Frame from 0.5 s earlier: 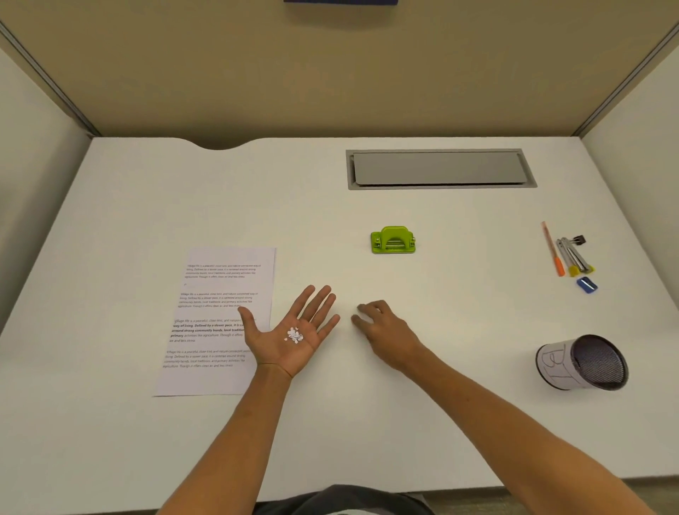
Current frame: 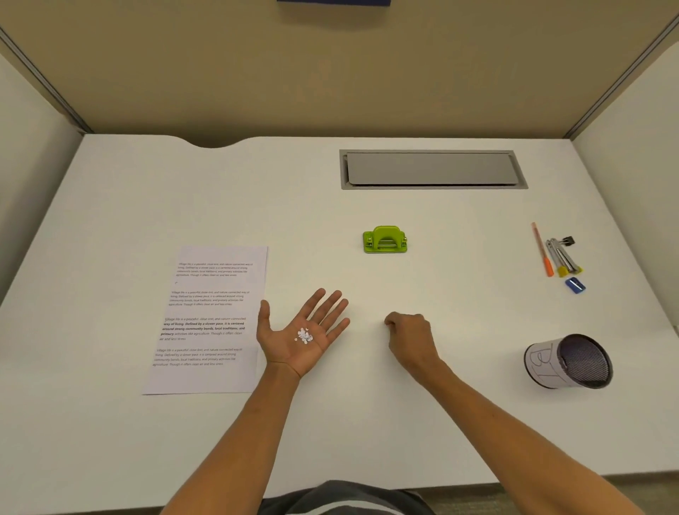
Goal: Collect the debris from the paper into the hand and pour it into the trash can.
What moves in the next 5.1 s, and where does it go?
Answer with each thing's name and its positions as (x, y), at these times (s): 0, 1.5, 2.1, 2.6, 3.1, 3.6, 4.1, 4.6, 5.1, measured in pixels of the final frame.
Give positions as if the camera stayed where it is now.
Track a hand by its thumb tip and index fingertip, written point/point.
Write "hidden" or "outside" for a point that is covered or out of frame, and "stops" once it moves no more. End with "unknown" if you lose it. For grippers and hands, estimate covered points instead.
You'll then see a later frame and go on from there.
pile of white paper punch bits: (304, 336) (317, 339) (315, 338) (338, 337) (314, 332) (299, 343) (313, 347) (352, 341) (438, 340)
left hand: (277, 297)/(329, 293) (283, 301)/(338, 293) (282, 300)/(337, 292) (313, 290)/(370, 297) (287, 290)/(334, 281) (264, 304)/(316, 291) (283, 302)/(337, 297) (334, 288)/(391, 304) (420, 284)/(477, 300)
right hand: (401, 334)/(391, 332) (388, 337)/(383, 320) (404, 359)/(398, 349) (351, 319)/(348, 324) (435, 312)/(432, 307) (395, 338)/(393, 338) (378, 325)/(375, 331) (363, 334)/(366, 328) (573, 298)/(509, 297)

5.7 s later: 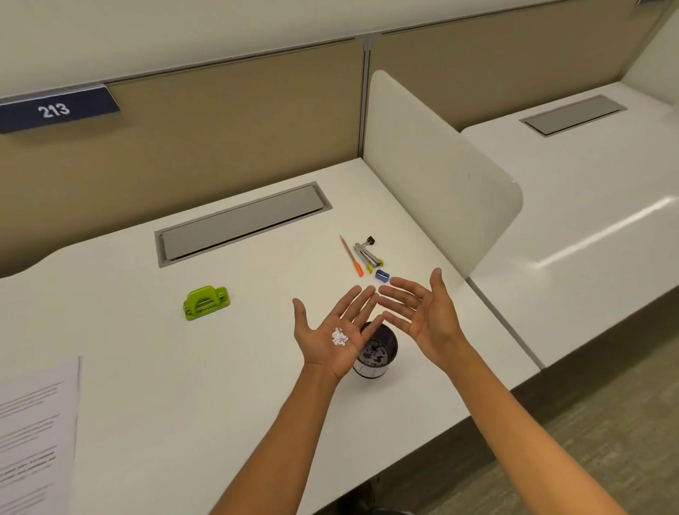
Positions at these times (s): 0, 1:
left hand: (308, 290)/(367, 290) (353, 280)/(358, 282)
right hand: (434, 268)/(390, 283) (357, 357)/(364, 314)

